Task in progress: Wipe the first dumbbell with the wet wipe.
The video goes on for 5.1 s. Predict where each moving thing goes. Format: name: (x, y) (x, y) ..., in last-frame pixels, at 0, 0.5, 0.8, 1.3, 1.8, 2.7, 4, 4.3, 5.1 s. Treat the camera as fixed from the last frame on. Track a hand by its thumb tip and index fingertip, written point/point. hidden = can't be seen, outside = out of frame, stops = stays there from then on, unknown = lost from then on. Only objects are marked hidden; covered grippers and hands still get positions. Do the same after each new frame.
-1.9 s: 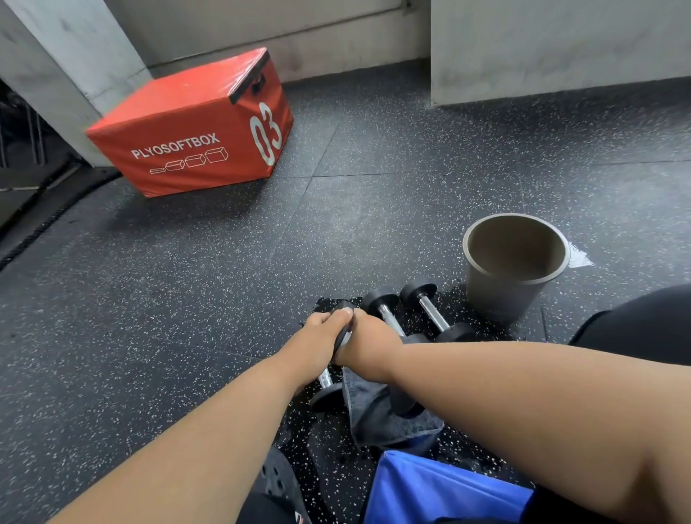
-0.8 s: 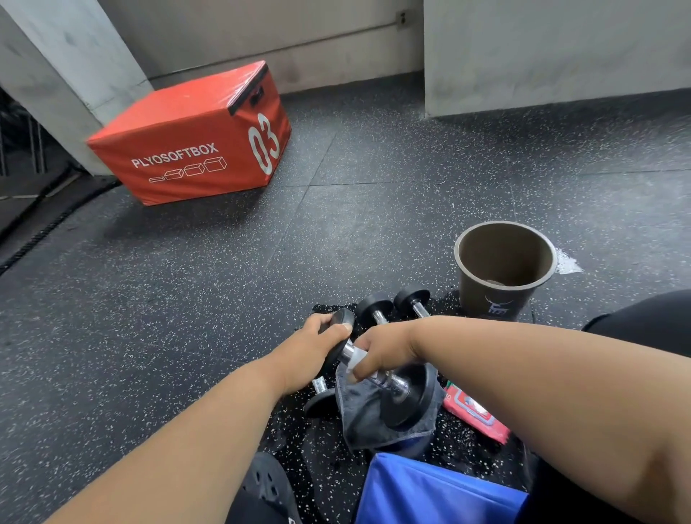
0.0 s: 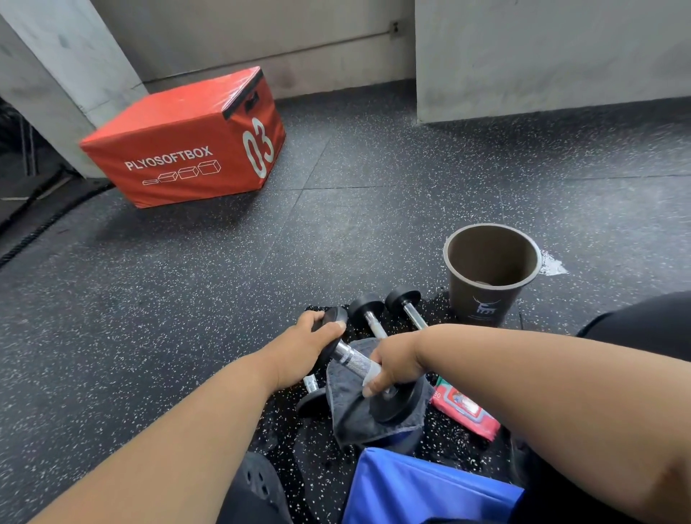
white wet wipe: (371, 374) (345, 356) (338, 348) (351, 347) (360, 348) (346, 339) (355, 378) (359, 347) (373, 348)
left hand: (345, 321)/(329, 315) (340, 318)/(325, 313) (334, 318)/(324, 314) (332, 316)/(321, 314) (332, 315)/(321, 316) (329, 303)/(305, 327) (354, 328)/(339, 313) (352, 326)/(336, 316) (331, 308)/(318, 320)
right hand: (362, 394)/(379, 385) (342, 381)/(344, 362) (325, 367)/(332, 354) (360, 342)/(359, 356) (367, 345)/(369, 349) (362, 340)/(361, 337) (362, 353)/(360, 361) (352, 352)/(346, 357) (378, 346)/(370, 343)

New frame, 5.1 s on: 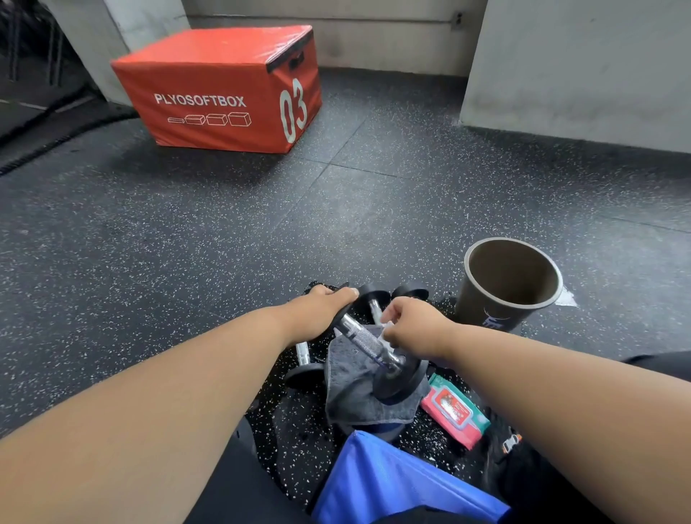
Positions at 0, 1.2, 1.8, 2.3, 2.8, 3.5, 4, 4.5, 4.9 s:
white wet wipe: (387, 336) hidden (376, 360) (379, 352) (388, 342) (377, 362) (382, 364) (390, 378) (392, 378)
left hand: (355, 286)/(334, 296) (356, 290)/(337, 298) (356, 288)/(336, 298) (357, 288)/(335, 299) (355, 288)/(333, 299) (357, 287)/(335, 296) (356, 289)/(338, 299) (362, 302)/(350, 298) (368, 304)/(356, 294)
right hand: (392, 335)/(384, 331) (373, 382)/(365, 370) (385, 380)/(391, 362) (399, 361)/(399, 359) (388, 332)/(400, 331) (378, 370)/(384, 337) (378, 367)/(362, 333) (375, 386)/(359, 349) (359, 385)/(360, 338)

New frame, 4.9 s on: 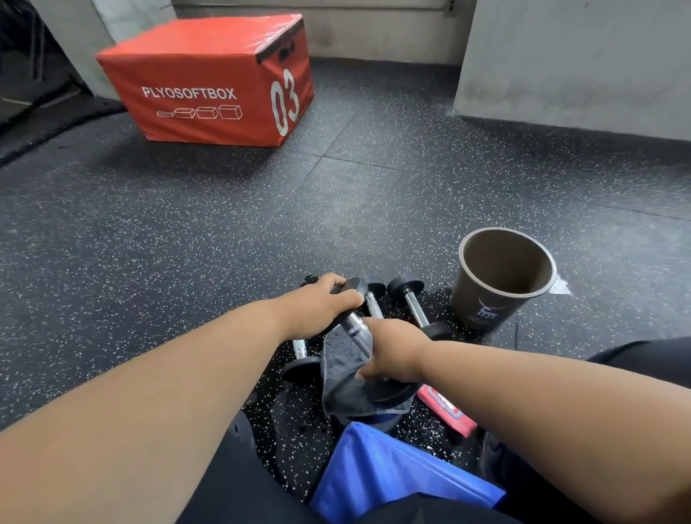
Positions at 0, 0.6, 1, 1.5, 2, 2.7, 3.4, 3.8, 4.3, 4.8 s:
white wet wipe: (387, 369) (389, 369) (391, 369) (379, 369) (385, 370) (365, 363) (389, 369) (382, 368) (380, 363) (372, 373)
right hand: (355, 377)/(356, 330) (345, 371)/(350, 335) (380, 374)/(366, 341) (392, 361)/(381, 334) (374, 375)/(354, 331) (373, 369)/(355, 338) (377, 371)/(365, 341) (384, 363)/(376, 335) (385, 377)/(370, 330) (382, 377)/(363, 350)

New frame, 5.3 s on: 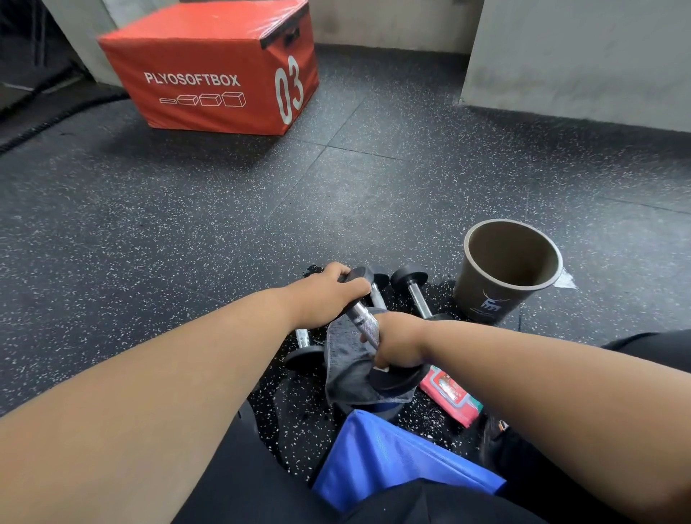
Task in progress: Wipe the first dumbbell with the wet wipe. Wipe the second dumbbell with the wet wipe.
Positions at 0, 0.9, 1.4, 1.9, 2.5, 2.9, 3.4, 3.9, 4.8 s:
black dumbbell with chrome handle: (371, 331) (372, 334) (373, 333) (370, 332) (373, 336) (363, 333) (264, 315) (244, 342) (259, 345)
white wet wipe: (380, 366) (384, 357) (381, 355) (395, 327) (396, 317) (403, 293) (396, 300) (376, 294) (362, 279)
left hand: (368, 283)/(352, 276) (371, 287)/(353, 277) (371, 286)/(352, 275) (364, 282)/(346, 277) (351, 316)/(343, 277) (321, 299)/(327, 300) (238, 278)/(253, 277) (233, 305)/(254, 304) (271, 311)/(273, 294)
right hand: (377, 366)/(374, 346) (395, 349)/(373, 319) (391, 369)/(372, 341) (401, 340)/(372, 313) (400, 313)/(382, 292) (420, 294)/(395, 278) (410, 289)/(388, 278) (387, 289)/(372, 277) (368, 278)/(357, 267)

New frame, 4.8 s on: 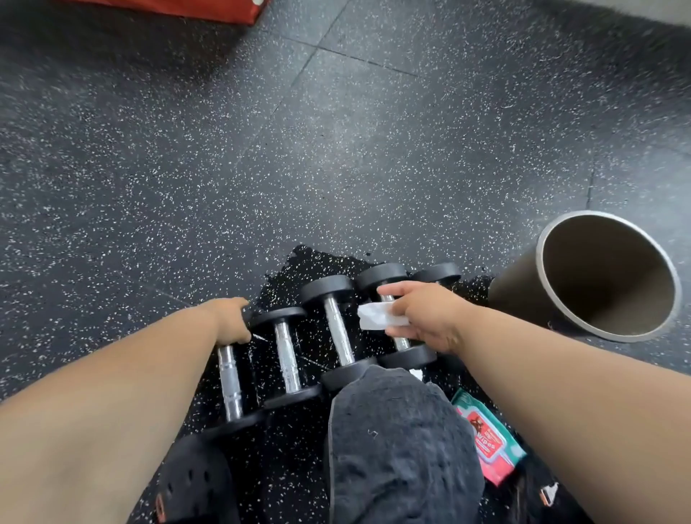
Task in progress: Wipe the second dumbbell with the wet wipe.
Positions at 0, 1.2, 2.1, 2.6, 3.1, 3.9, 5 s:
black dumbbell with chrome handle: (229, 378) (234, 509) stops
black dumbbell with chrome handle: (287, 358) (287, 358) outside outside outside outside (420, 515)
white wet wipe: (380, 316) (444, 325) (443, 493) (392, 462) (390, 480) (390, 492) hidden
left hand: (243, 336)/(245, 301) (235, 312)/(230, 313) (391, 516)/(406, 473) outside/(398, 475) (427, 496)/(420, 476) (460, 487)/(386, 411) (482, 491)/(402, 413)
right hand: (389, 314)/(373, 294) (461, 348)/(448, 310) (420, 501)/(450, 505) (379, 473)/(386, 434) (369, 516)/(370, 461) (366, 497)/(370, 485) (377, 468)/(371, 435)

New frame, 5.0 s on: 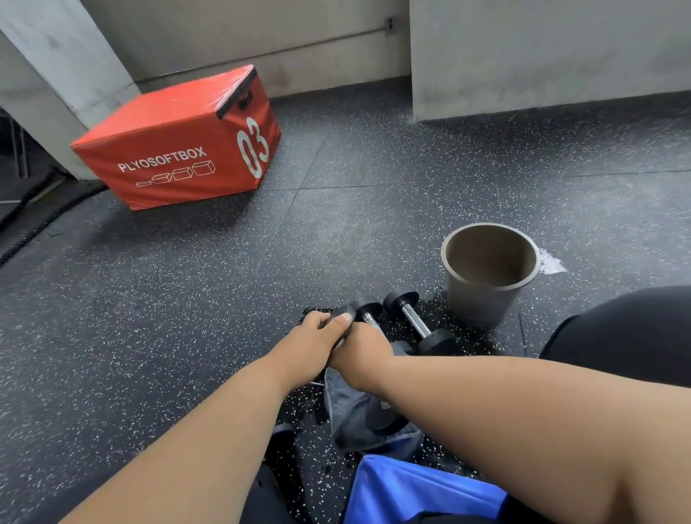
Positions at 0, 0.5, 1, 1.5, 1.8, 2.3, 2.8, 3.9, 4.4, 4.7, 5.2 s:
white wet wipe: hidden (341, 350) (330, 347) (333, 343) (335, 343) (339, 343) (337, 351) (328, 354) (338, 344) (337, 348) (338, 352)
left hand: (350, 310)/(337, 320) (350, 315)/(334, 319) (336, 313)/(329, 330) (339, 311)/(330, 327) (341, 311)/(332, 323) (339, 309)/(330, 325) (339, 311)/(331, 327) (332, 310)/(323, 328) (345, 313)/(336, 328) (345, 312)/(335, 329) (336, 313)/(329, 332)
right hand: (332, 350)/(330, 343) (335, 372)/(337, 373) (332, 366)/(330, 354) (330, 363)/(333, 357) (326, 356)/(343, 354) (322, 357)/(336, 357) (334, 346)/(333, 349) (337, 340)/(339, 352) (317, 360)/(328, 353) (322, 368)/(337, 360) (325, 373)/(341, 361)

